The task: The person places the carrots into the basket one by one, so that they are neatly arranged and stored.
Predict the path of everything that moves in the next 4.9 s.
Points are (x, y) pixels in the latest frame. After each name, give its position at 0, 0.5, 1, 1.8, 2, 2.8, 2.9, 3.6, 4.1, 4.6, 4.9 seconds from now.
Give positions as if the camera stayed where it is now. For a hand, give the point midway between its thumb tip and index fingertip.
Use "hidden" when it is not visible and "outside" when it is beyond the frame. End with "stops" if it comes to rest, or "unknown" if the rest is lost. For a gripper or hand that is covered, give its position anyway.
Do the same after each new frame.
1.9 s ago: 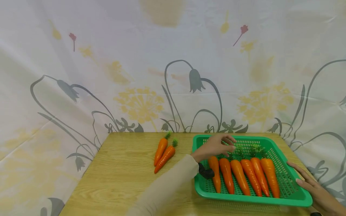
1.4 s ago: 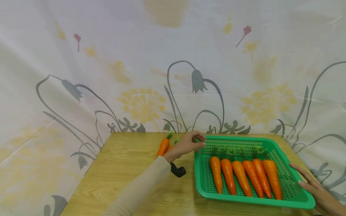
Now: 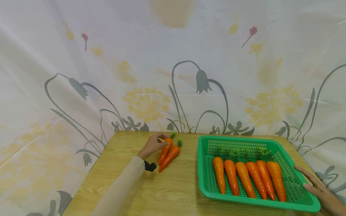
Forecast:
orange toy carrot: (165, 150) (165, 150) (165, 150) (159, 152) (160, 150) (166, 148) (166, 148) (175, 148) (181, 147) (187, 147) (194, 147)
left hand: (170, 140) (170, 141) (172, 142) (166, 143) (167, 140) (172, 138) (173, 138) (181, 137) (187, 136) (193, 135) (200, 135)

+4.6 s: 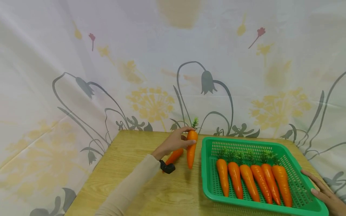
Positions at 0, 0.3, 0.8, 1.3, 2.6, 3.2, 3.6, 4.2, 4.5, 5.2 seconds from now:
orange toy carrot: (191, 148) (198, 148) (209, 151) (225, 155) (262, 173) (267, 178) (269, 180) (273, 184) (272, 184) (270, 183)
left hand: (197, 136) (204, 137) (215, 139) (230, 142) (266, 159) (270, 163) (271, 166) (272, 169) (271, 169) (259, 154)

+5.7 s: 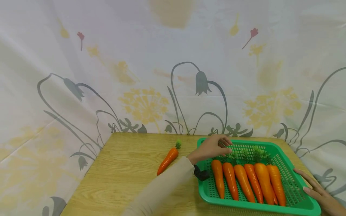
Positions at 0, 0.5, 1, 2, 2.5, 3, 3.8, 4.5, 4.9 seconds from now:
left hand: (232, 148) (208, 145) (190, 145) (176, 151) (178, 153) (176, 153) (175, 150) (177, 148) (178, 147)

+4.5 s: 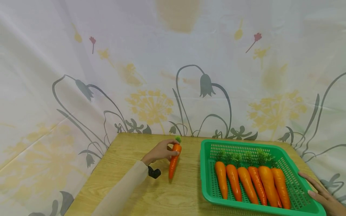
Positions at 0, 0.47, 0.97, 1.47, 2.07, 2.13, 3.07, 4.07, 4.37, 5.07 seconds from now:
orange toy carrot: (175, 160) (176, 159) (181, 158) (187, 157) (198, 156) (199, 157) (222, 161) (239, 167) (244, 171) (256, 181)
left hand: (181, 148) (182, 148) (186, 147) (192, 145) (202, 144) (204, 145) (226, 147) (243, 153) (248, 157) (259, 166)

